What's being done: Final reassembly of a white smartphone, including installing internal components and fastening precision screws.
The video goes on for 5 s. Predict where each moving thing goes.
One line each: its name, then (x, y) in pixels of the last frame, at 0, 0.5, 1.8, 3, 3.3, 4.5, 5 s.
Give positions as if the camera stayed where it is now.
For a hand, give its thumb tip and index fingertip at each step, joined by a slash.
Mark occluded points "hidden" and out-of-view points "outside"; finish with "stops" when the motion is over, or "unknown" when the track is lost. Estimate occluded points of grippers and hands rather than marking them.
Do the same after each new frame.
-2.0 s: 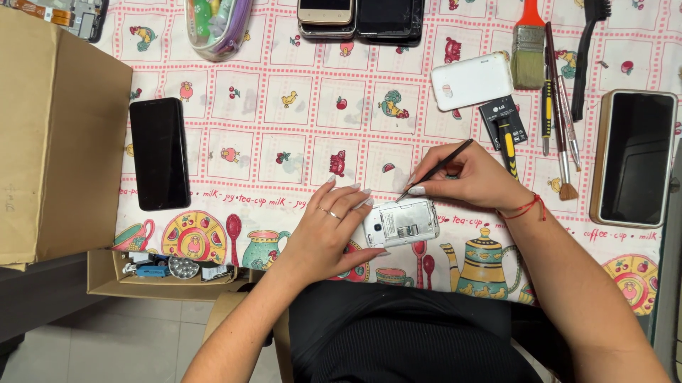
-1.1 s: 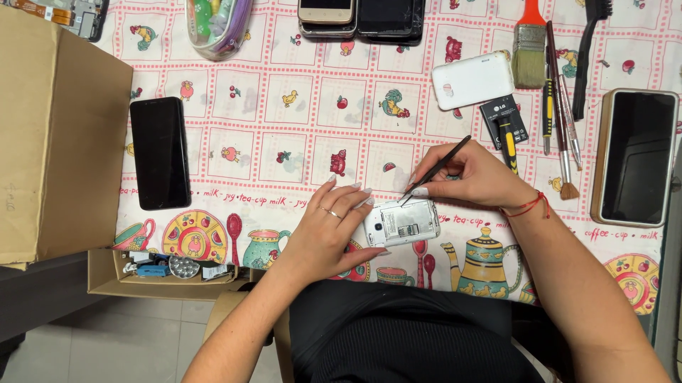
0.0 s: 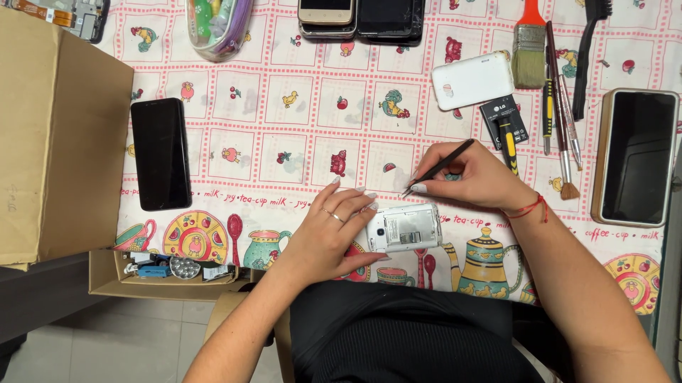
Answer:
black tweezers: (439, 167) (435, 168) (438, 171) (439, 177) (440, 176) (422, 126) (422, 126)
yellow and black precision screwdriver: (511, 151) (511, 151) (511, 151) (511, 151) (511, 151) (511, 151) (454, 147)
right hand: (418, 188)/(413, 176) (416, 190)/(410, 179) (417, 192)/(415, 183) (419, 199)/(416, 189) (420, 199)/(416, 189) (510, 156)/(537, 164) (448, 147)/(440, 147)

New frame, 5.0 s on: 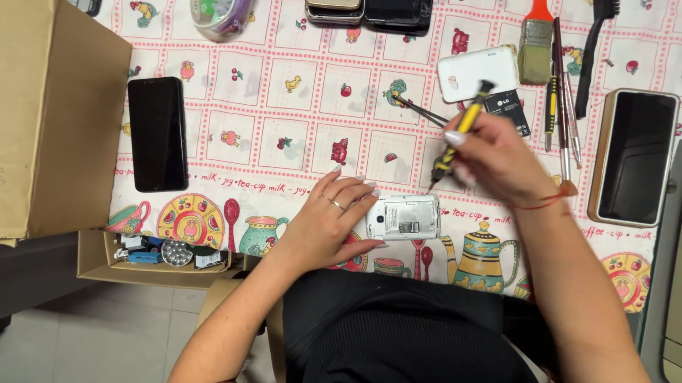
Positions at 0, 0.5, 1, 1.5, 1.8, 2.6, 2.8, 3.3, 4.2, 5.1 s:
yellow and black precision screwdriver: (459, 135) (424, 142) (421, 144) (424, 151) (424, 172) (417, 190) (421, 183) (419, 179) hidden hidden
right hand: (451, 136)/(444, 137) (415, 146)/(411, 151) (413, 152)/(412, 156) (413, 163)/(411, 162) (410, 184)/(414, 178) (406, 197)/(407, 191) (405, 193)/(410, 188) (413, 188)/(427, 148) (407, 205)/(426, 196) (447, 223)/(420, 191)

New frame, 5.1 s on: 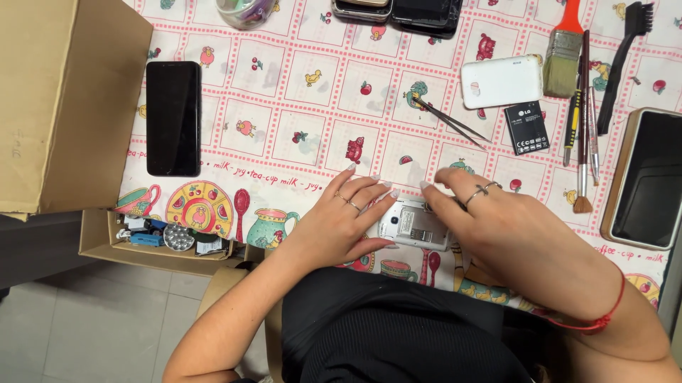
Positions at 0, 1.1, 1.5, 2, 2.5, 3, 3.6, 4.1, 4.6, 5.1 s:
white smartphone with open back: (413, 223) (424, 239) (422, 238) (416, 234) stops
left hand: (393, 244)/(394, 198) (403, 246)/(395, 228) (409, 254)/(414, 227) (406, 257)/(405, 211) stops
right hand: (462, 232)/(438, 197) (429, 221)/(452, 221) (474, 255)/(457, 219) (469, 229)/(451, 212) (476, 222)/(457, 218) (449, 218)/(468, 222) (465, 222)/(434, 216) (462, 225)/(439, 230) (472, 237)/(452, 221) (473, 232)/(422, 209)

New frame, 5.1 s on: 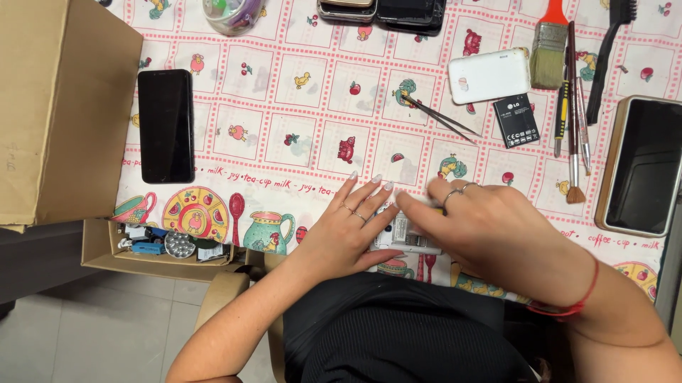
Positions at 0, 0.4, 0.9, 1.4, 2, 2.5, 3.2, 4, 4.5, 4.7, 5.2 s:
black tweezers: (440, 117) (440, 117) (440, 117) (440, 117) (440, 117) (440, 117) (436, 111) (451, 73) (447, 84) stops
yellow and black precision screwdriver: hidden hidden hidden hidden (450, 191) (442, 137) (430, 170) stops
right hand: (465, 226)/(413, 204) (441, 219)/(422, 202) (458, 223)/(439, 219) (426, 212)/(446, 217) (451, 191)/(464, 185) (441, 145)/(444, 135) (450, 121)/(454, 116) (426, 105)/(430, 82) (422, 109)/(422, 92) stops

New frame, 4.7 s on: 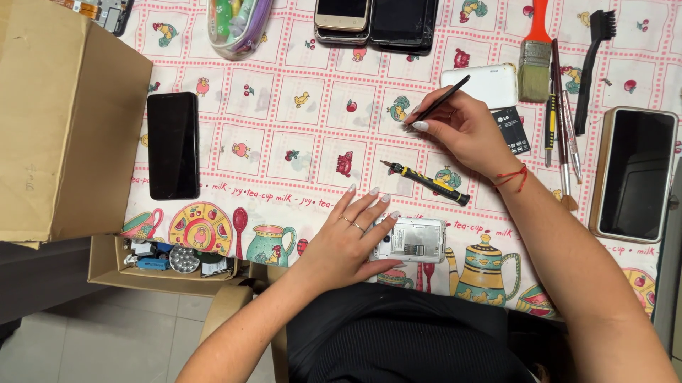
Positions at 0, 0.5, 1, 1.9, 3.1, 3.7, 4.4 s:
right hand: (416, 125)/(415, 111) (417, 121)/(418, 108) (421, 120)/(420, 107) (421, 118)/(424, 104) (420, 131)/(423, 114) (429, 122)/(433, 104) (433, 129)/(433, 111)

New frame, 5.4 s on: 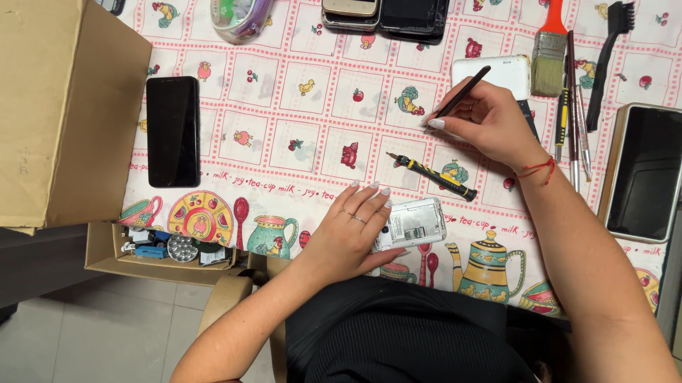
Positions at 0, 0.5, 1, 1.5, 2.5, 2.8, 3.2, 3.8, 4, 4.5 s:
white smartphone with open back: (408, 224) (401, 222) (395, 219) (384, 210) stops
black tweezers: (457, 99) (464, 95) (460, 142) (471, 200) (462, 189) (463, 186) (463, 184) (464, 184) (464, 185) (508, 153)
right hand: (438, 123)/(440, 106) (441, 122)/(444, 104) (430, 170)/(438, 152) (437, 201)/(447, 200) (429, 192)/(443, 188) (428, 192)/(444, 185) (429, 193)/(443, 184) (432, 194)/(446, 184) (433, 195)/(446, 184) (473, 163)/(483, 152)

